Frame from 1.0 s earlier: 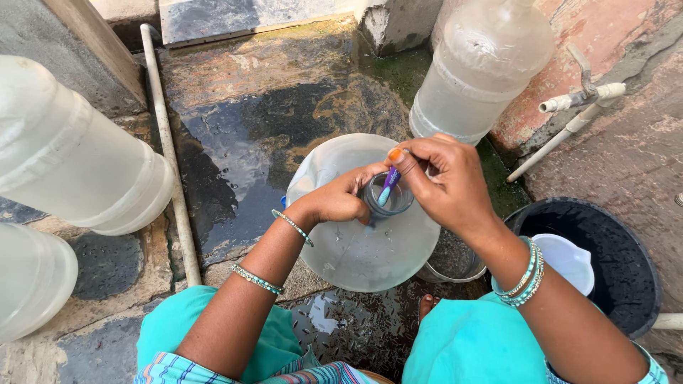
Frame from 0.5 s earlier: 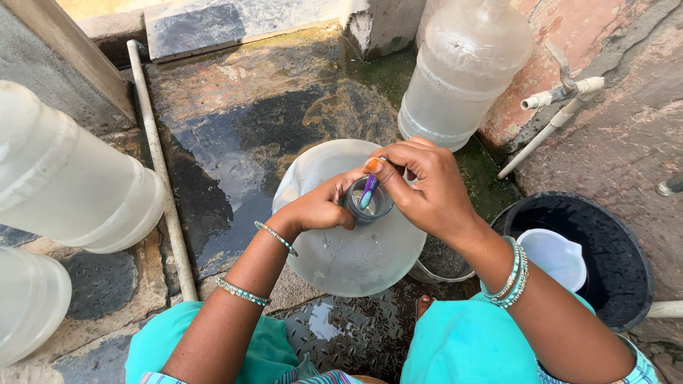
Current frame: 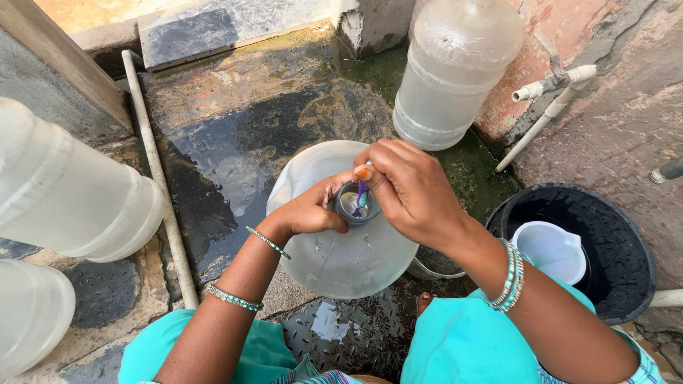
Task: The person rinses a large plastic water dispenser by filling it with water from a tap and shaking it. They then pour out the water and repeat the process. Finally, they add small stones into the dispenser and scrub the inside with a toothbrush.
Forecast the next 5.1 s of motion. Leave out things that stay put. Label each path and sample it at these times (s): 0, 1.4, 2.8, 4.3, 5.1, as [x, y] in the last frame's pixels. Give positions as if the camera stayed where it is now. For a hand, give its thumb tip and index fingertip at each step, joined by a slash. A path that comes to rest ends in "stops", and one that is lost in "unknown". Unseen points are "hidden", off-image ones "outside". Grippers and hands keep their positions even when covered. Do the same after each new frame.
purple and teal toothbrush: [362, 194] [351, 193] [381, 187] [374, 182] [374, 172]
large translucent plastic water jug: [343, 219] [337, 219] [332, 210] [344, 218] [338, 213]
left hand: [345, 231]/[374, 180] [362, 240]/[376, 191] [349, 171]/[366, 182] [355, 163]/[384, 189] [350, 194]/[363, 172]
right hand: [356, 163]/[359, 163] [345, 173]/[347, 172] [403, 160]/[399, 162] [383, 150]/[377, 161] [384, 141]/[376, 157]

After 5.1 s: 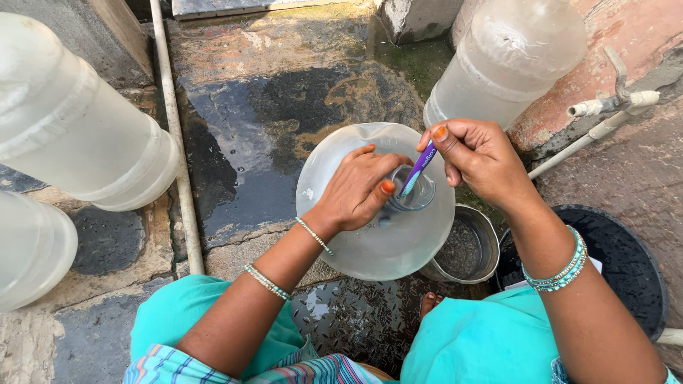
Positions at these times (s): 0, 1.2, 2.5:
purple and teal toothbrush: [420, 165] [418, 160] [490, 158]
left hand: [395, 185]/[405, 164] [388, 232]/[393, 154] [379, 239]/[381, 155]
right hand: [440, 135]/[425, 151] [429, 130]/[422, 140] [518, 138]/[498, 150]

